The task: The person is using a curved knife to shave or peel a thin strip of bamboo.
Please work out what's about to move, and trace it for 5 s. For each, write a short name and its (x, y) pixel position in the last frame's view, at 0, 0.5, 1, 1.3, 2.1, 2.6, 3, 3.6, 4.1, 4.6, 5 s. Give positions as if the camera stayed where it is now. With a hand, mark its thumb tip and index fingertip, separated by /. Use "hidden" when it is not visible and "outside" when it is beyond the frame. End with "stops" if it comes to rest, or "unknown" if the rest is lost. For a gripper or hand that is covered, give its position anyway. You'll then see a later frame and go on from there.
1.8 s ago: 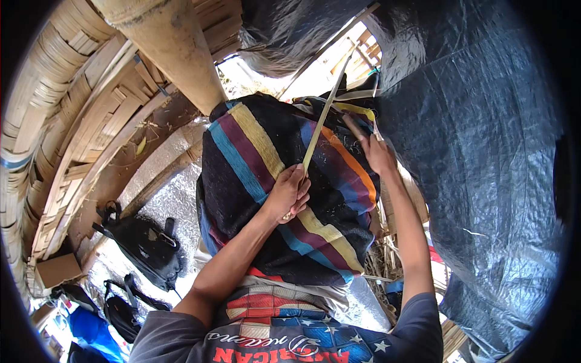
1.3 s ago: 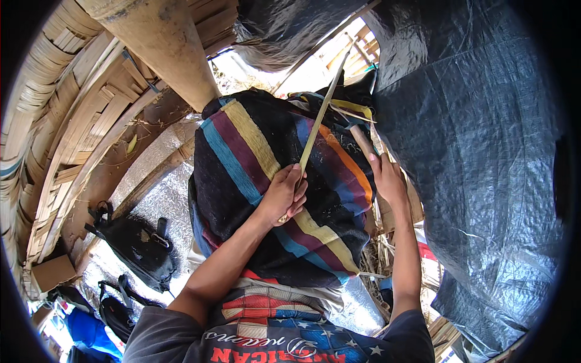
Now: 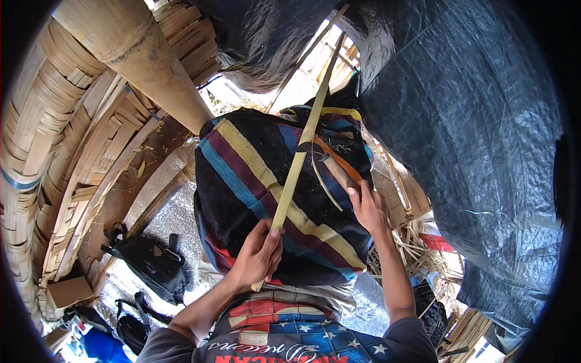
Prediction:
long thin bamboo strip: (298, 161) (307, 168) (296, 167) (293, 170) (304, 151) (305, 154) (302, 152) (313, 157) (309, 152) (305, 153) (305, 155)
curved knife with wooden handle: (335, 169) (352, 148) (341, 146) (331, 173) (320, 221) (339, 198) (328, 208) (373, 168) (328, 205) (348, 171) (329, 198)
left hand: (277, 226)/(283, 234) (264, 257)/(273, 260) (258, 258)/(268, 262) (254, 252)/(264, 258) (276, 217)/(289, 220) (278, 213)/(291, 219) (277, 209)/(292, 214) (287, 222)/(300, 228) (283, 211)/(294, 218) (282, 219)/(292, 225) (276, 217)/(289, 224)
right hand: (352, 188)/(360, 182) (359, 172)/(370, 165) (357, 165)/(365, 162) (346, 189)/(356, 179) (338, 243)/(353, 238) (353, 216)/(364, 208) (345, 228)/(357, 221) (374, 193)/(385, 192) (343, 227)/(353, 220) (357, 197)/(369, 188) (343, 218)/(356, 211)

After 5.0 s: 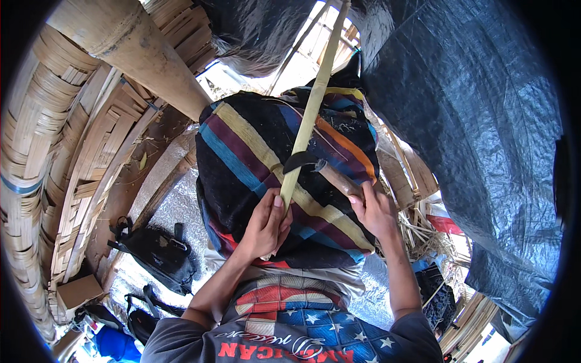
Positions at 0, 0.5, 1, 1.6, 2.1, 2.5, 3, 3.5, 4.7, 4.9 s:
curved knife with wooden handle: (333, 176) (326, 184) (326, 195) (330, 178) (331, 175) (328, 175) (330, 167) (318, 170) (322, 164) (333, 146)
left hand: (279, 196)/(293, 203) (278, 197)/(291, 203) (277, 194)/(290, 196) (278, 198)/(291, 205) (277, 199)/(292, 206) (275, 199)/(291, 206) (274, 203)/(287, 206) stops
right hand: (349, 196)/(362, 189) (344, 203)/(358, 195) (347, 217)/(362, 211) (346, 202)/(359, 196) (348, 197)/(358, 187) (344, 196)/(355, 191) (347, 186)/(355, 178) (341, 182)/(349, 173) (345, 169)/(360, 164) (344, 172)/(358, 165)

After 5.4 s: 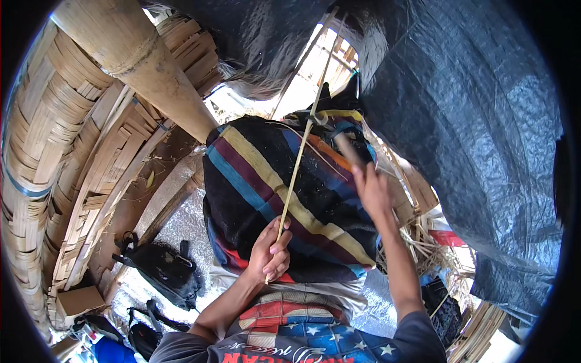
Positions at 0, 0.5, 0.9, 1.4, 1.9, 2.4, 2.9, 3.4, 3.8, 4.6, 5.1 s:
long thin bamboo strip: (302, 148) (306, 154) (302, 157) (313, 176) (316, 162) (315, 158) (309, 158) (311, 156) (312, 155) stops
curved knife with wooden handle: (347, 149) (347, 145) (330, 191) (323, 201) (357, 178) (347, 169) (338, 189) (350, 183) (340, 179) (336, 171) (328, 184)
left hand: (275, 221)/(287, 226) (274, 226)/(288, 233) (273, 218)/(284, 223) (292, 231)/(300, 225) (291, 235)/(298, 232) (289, 232)/(294, 230) (286, 228)/(291, 226) (291, 228)/(297, 225) stops
right hand: (354, 175)/(368, 169) (357, 168)/(369, 165) (347, 213)/(358, 214) (339, 221)/(351, 223) (364, 203)/(376, 201) (351, 195)/(365, 197) (344, 215)/(360, 213) (354, 211)/(368, 212) (353, 204)/(367, 202) (353, 192)/(365, 192) (352, 199)/(361, 198)

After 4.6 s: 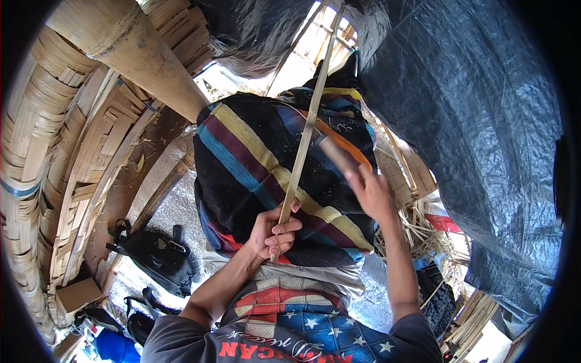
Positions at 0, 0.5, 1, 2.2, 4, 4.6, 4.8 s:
long thin bamboo strip: (307, 134) (306, 133) (308, 131) (312, 147) (302, 136) stops
curved knife with wooden handle: (334, 153) (326, 166) (344, 151) (336, 216) (339, 169) (330, 171) (334, 160)
left hand: (288, 209)/(295, 208) (288, 209)/(295, 208) (288, 208)/(294, 206) (292, 199)/(301, 211) (283, 192)/(289, 200) stops
right hand: (352, 176)/(364, 176) (351, 182)/(360, 182) (353, 175)/(362, 178) (357, 233)/(367, 224) (350, 200)/(358, 197) (346, 195)/(359, 193) (349, 184)/(361, 182)

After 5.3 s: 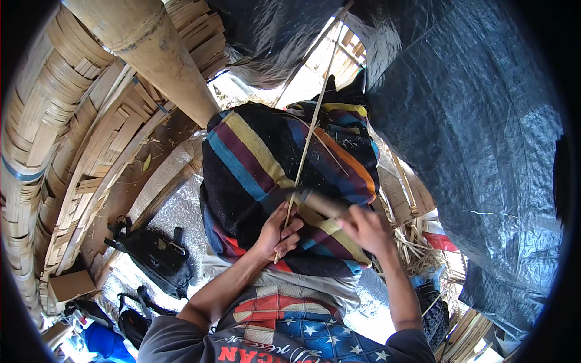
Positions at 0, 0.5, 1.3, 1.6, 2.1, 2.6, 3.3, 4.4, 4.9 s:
long thin bamboo strip: (308, 142) (316, 143) (310, 151) (312, 149) (312, 149) (310, 150) (317, 155) (309, 148) (316, 141)
curved knife with wooden handle: (320, 204) (358, 159) (323, 194) (332, 187) (327, 194) (344, 171) (383, 164) (328, 177) (418, 159)
right hand: (341, 220)/(356, 213) (362, 184)/(374, 184) (342, 210)/(354, 208) (350, 204)/(359, 202) (348, 209)/(359, 206) (357, 189)/(368, 188) (379, 181)/(390, 182) (343, 195)/(358, 184) (406, 171)/(410, 179)

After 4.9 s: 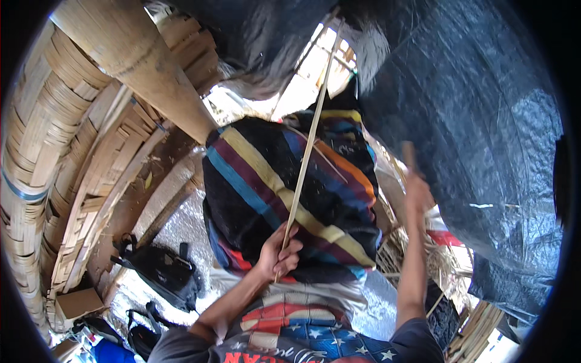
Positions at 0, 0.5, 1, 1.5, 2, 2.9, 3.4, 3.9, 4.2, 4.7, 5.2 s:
long thin bamboo strip: (308, 151) (308, 142) (310, 147) (330, 165) (308, 153) (299, 149) (297, 155) (299, 155) (295, 151) (290, 155) (300, 153)
curved knife with wooden handle: (409, 158) (339, 195) (331, 195) (380, 162) (338, 201) (327, 160) (326, 158) (325, 158) (320, 172) (318, 158) (375, 146)
left hand: (283, 222)/(289, 227) (287, 218)/(293, 228) (290, 217)/(297, 231) (291, 234)/(298, 243) (288, 219)/(296, 229) (286, 219)/(294, 229) (286, 219)/(294, 227) (289, 219)/(296, 226) (282, 218)/(289, 225) (282, 217)/(290, 224) (284, 225)/(293, 232)
right hand: (398, 172)/(404, 179) (353, 216)/(363, 213) (337, 218)/(352, 211) (370, 179)/(373, 188) (348, 226)/(359, 224) (336, 181)/(352, 176) (330, 177)/(348, 173) (330, 177)/(347, 176) (330, 191)/(347, 185) (322, 174)/(340, 174) (379, 161)/(375, 177)

